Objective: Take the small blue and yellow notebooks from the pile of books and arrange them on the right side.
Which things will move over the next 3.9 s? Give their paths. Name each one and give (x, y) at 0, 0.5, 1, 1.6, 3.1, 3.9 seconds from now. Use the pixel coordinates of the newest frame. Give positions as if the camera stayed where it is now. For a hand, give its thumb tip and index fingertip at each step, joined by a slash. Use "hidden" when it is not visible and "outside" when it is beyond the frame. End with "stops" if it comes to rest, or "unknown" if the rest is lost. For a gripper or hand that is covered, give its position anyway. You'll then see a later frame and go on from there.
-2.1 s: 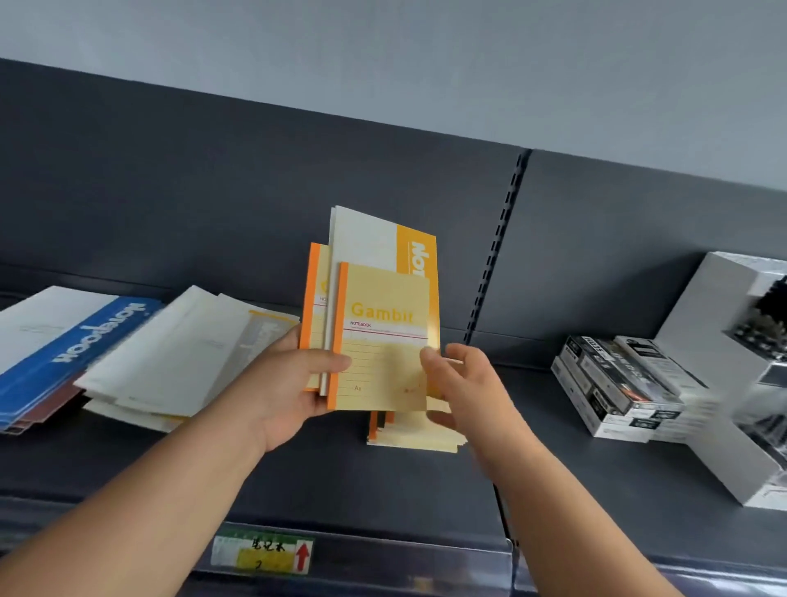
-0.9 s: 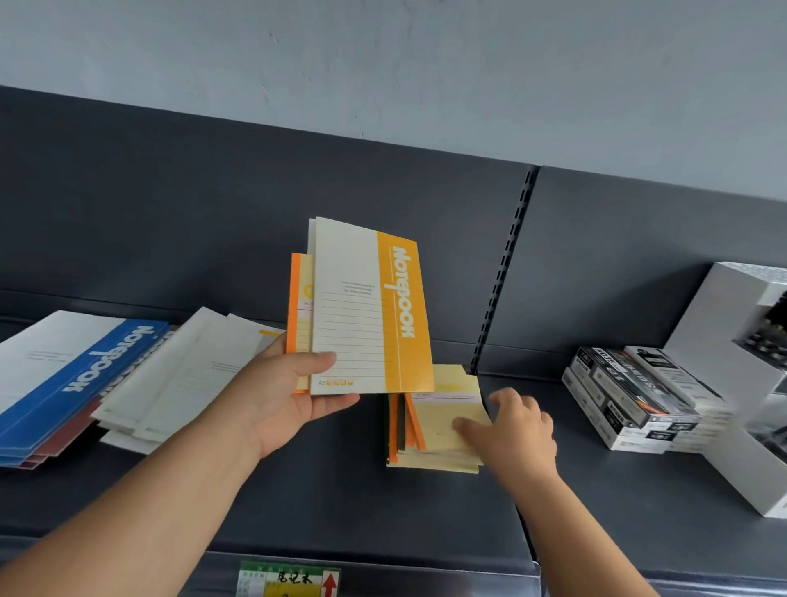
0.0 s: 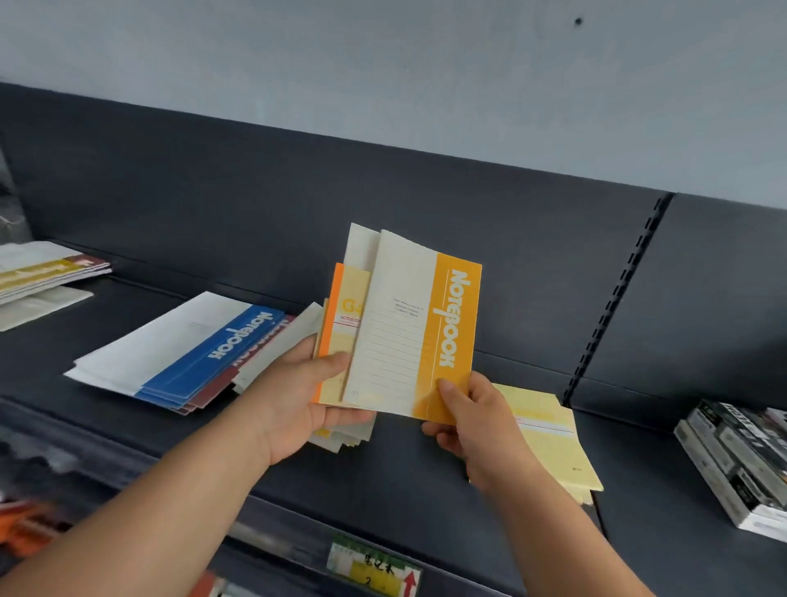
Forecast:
small white notebook with yellow band: (416, 330) (342, 338) (324, 372) hidden (355, 366) (355, 366)
pair of small yellow Gambit notebooks: (344, 330) (229, 318) (252, 301) (369, 342) (554, 403) (529, 439)
small white notebook with grey band: (362, 247) (251, 247) (280, 235) (398, 269) (475, 322) (452, 341)
left hand: (352, 354)/(365, 333) (199, 337)/(213, 315) (223, 319)/(238, 298) (341, 347)/(355, 335) (452, 335)/(471, 335) (417, 356)/(436, 353)
right hand: (441, 379)/(433, 385) (373, 377)/(370, 377) (378, 376)/(374, 382) (395, 369)/(418, 362) (614, 419)/(614, 417) (532, 385)/(529, 374)

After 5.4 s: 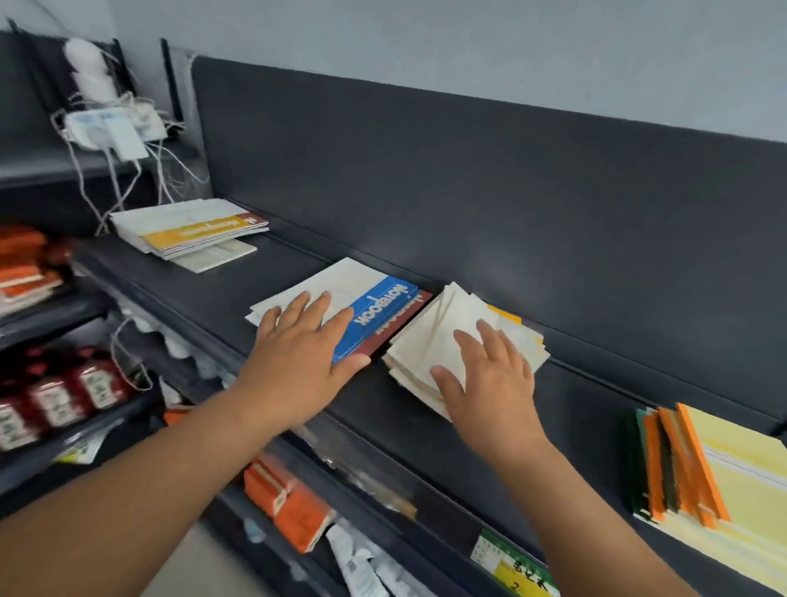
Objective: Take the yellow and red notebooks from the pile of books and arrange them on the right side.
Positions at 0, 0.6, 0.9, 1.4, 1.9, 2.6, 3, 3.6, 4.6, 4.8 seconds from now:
small white notebook with yellow band: (187, 225) (187, 225) (187, 225) (187, 225) (187, 225) (181, 227) (187, 229) (202, 206) (302, 239) (339, 241)
small white notebook with grey band: hidden hidden hidden hidden hidden hidden hidden (170, 199) (282, 214) (298, 230)
large white notebook with red band: (250, 219) (250, 219) (250, 219) (250, 219) (250, 219) (248, 217) (255, 220) (295, 183) (421, 207) (439, 206)
large white notebooks with grey bands: hidden hidden hidden hidden hidden hidden hidden (199, 173) (303, 184) (319, 190)
left hand: (374, 348)/(349, 300) (83, 301)/(68, 251) outside (67, 222)/(66, 196) (151, 200)/(150, 185) (176, 206)/(179, 195) (176, 212)/(183, 196) (177, 179)/(200, 192) (277, 249)/(288, 219) (306, 255)/(317, 228)
right hand: (438, 359)/(457, 324) (183, 312)/(216, 279) (98, 275)/(144, 256) (151, 227)/(179, 224) (190, 214)/(216, 217) (203, 221)/(212, 222) (211, 221)/(236, 226) (227, 211)/(237, 209) (349, 250)/(360, 246) (377, 273)/(396, 274)

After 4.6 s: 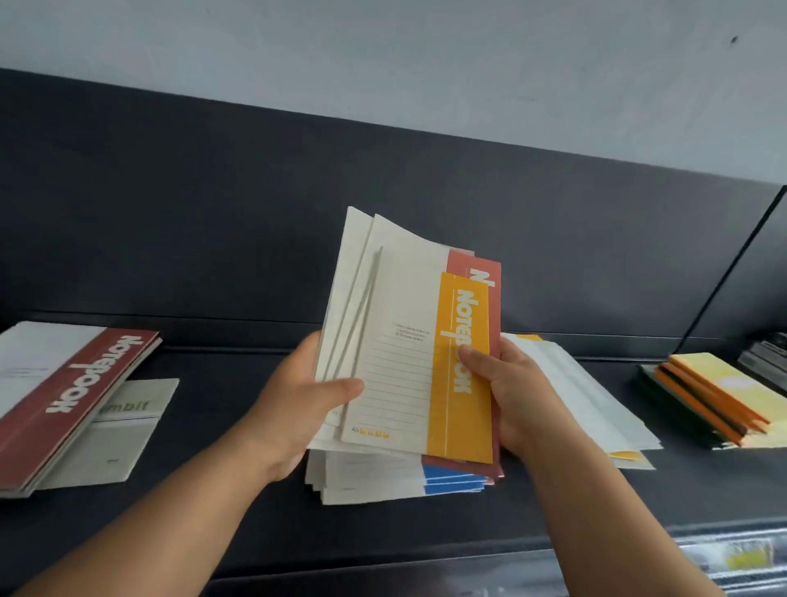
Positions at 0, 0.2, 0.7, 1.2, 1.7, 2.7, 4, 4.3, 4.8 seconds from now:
small white notebook with yellow band: (418, 357) (469, 342) (544, 336) (612, 361) (594, 405) stops
small white notebook with grey band: (360, 332) (392, 346) (474, 323) (506, 316) (594, 346) (577, 383) (651, 408) stops
large white notebook with red band: (465, 263) (480, 257) (530, 258) (510, 262) (574, 273) (493, 315) (427, 358) (403, 383) (413, 428)
large white notebooks with grey bands: (346, 277) (385, 281) (458, 275) (453, 276) (551, 302) (470, 288) (366, 366) (258, 355) (285, 343)
left hand: (362, 384)/(365, 336) (414, 374)/(410, 333) (482, 366)/(476, 325) (472, 354)/(466, 315) (570, 382)/(556, 341) (484, 349)/(486, 320) (336, 388)/(354, 364) (207, 375)/(220, 349) (234, 369)/(230, 340)
right hand: (457, 344)/(455, 334) (510, 360)/(507, 349) (587, 366)/(580, 369) (645, 375)/(637, 375) (665, 339)/(655, 358) (611, 404)/(625, 389) (497, 374)/(501, 365) (458, 392)/(459, 384) (446, 374)/(443, 372)

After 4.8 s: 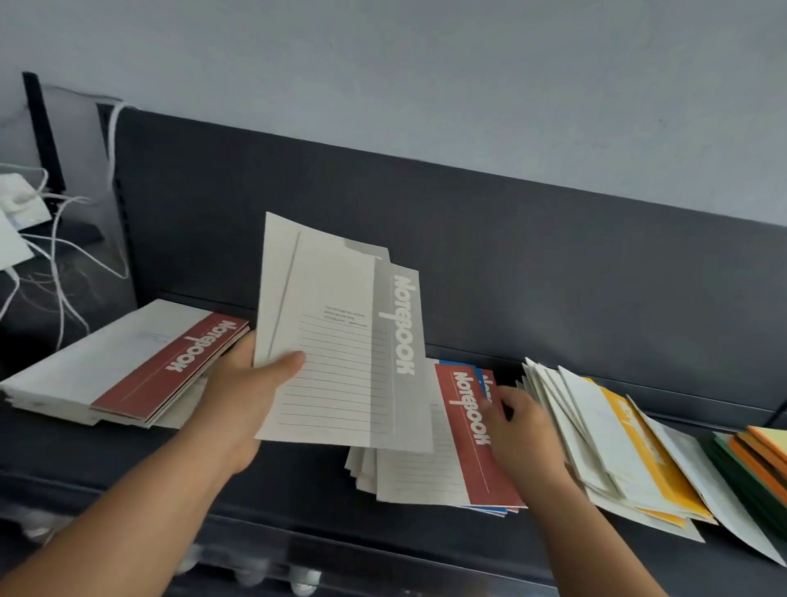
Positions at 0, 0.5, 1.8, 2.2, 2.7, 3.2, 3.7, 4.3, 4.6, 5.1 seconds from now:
large white notebook with red band: (445, 441) (505, 388) hidden hidden hidden hidden hidden hidden hidden hidden
large white notebooks with grey bands: (344, 341) (429, 418) (477, 437) stops
large white notebook with red band: (133, 359) (133, 359) (133, 359) (140, 359) (155, 361) (175, 367) (175, 373) (237, 340) (284, 348) (421, 370)
bunch of small white notebooks, yellow-banded on top: hidden hidden hidden hidden hidden hidden hidden outside (21, 260) (220, 321)
left hand: (303, 356)/(304, 332) (379, 412)/(383, 395) (110, 361)/(98, 333) (109, 378)/(107, 343) (118, 362)/(110, 334) (124, 368)/(125, 340) (115, 341)/(123, 319) (156, 329)/(180, 342) (204, 339)/(227, 335) (265, 326)/(277, 316)
right hand: (482, 395)/(480, 394) (499, 437)/(488, 406) (159, 377)/(185, 363) (138, 384)/(174, 373) (169, 377)/(190, 368) (178, 380)/(192, 385) (187, 390)/(195, 379) (243, 371)/(248, 352) (287, 377)/(309, 363) (439, 401)/(450, 388)

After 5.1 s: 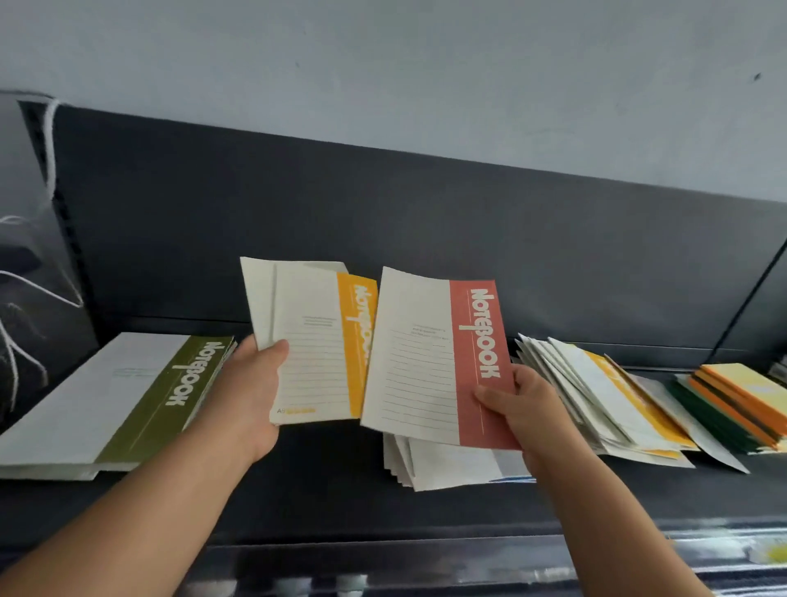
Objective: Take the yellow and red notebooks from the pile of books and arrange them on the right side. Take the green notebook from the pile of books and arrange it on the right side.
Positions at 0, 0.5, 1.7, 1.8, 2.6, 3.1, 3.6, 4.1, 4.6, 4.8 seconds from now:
small white notebook with grey band: (691, 422) (691, 422) (691, 422) (691, 422) (640, 365) (601, 378) stops
large white notebook with red band: (440, 361) (456, 421) (435, 401) stops
bunch of small white notebooks, yellow-banded on top: (314, 343) (500, 381) outside outside outside hidden hidden hidden hidden hidden
left hand: (288, 339)/(297, 327) (350, 356)/(358, 341) (603, 399)/(585, 357) (633, 397)/(613, 367) (676, 436)/(614, 355) (657, 437)/(599, 365) (588, 431)/(535, 359) (311, 479)/(227, 401) (87, 473)/outside (71, 438)/(4, 392)
right hand: (471, 388)/(478, 374) (501, 382)/(491, 385) (691, 383)/(677, 385) (699, 422)/(676, 387) (687, 403)/(651, 383) (658, 422)/(628, 393) (607, 414)/(581, 373) (368, 446)/(351, 390) (196, 420)/(204, 379) (150, 411)/(161, 375)

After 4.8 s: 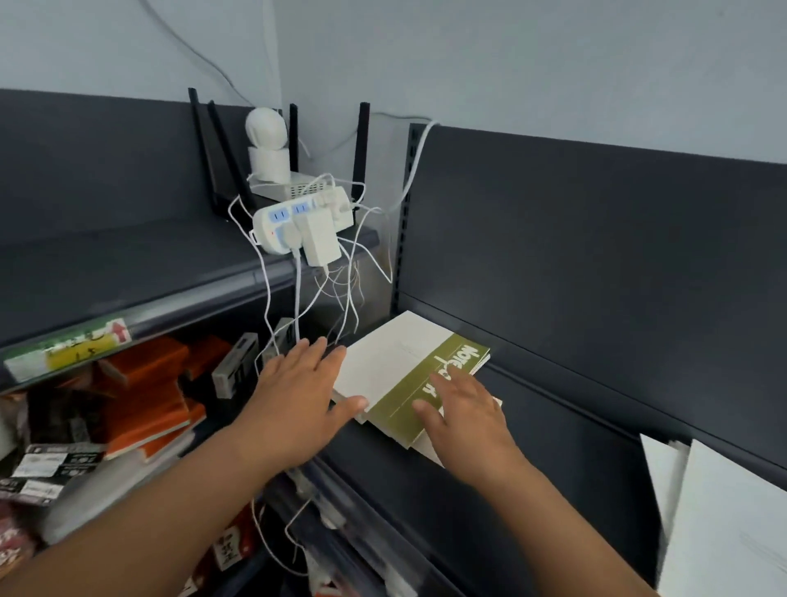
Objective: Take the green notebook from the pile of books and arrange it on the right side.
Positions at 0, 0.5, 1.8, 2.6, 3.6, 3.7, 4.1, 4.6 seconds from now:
stack of large white notebooks with green band: (406, 373) (405, 375) (462, 376) outside outside stops
small grey Gambit notebook: (430, 446) (430, 446) (430, 446) (430, 446) (430, 446) (430, 446) (430, 446) (451, 418)
left hand: (365, 390)/(342, 334) (388, 386)/(384, 348) (405, 340)/(419, 358) (709, 480)/(703, 453) (652, 498)/(598, 407) (586, 459)/(546, 382) (406, 376)/(386, 333) (396, 395)/(375, 327)
right hand: (416, 395)/(430, 364) (421, 388)/(436, 379) (496, 397)/(497, 379) outside (705, 519)/(758, 479) (621, 483)/(664, 439) (442, 408)/(479, 388) (423, 399)/(468, 379)

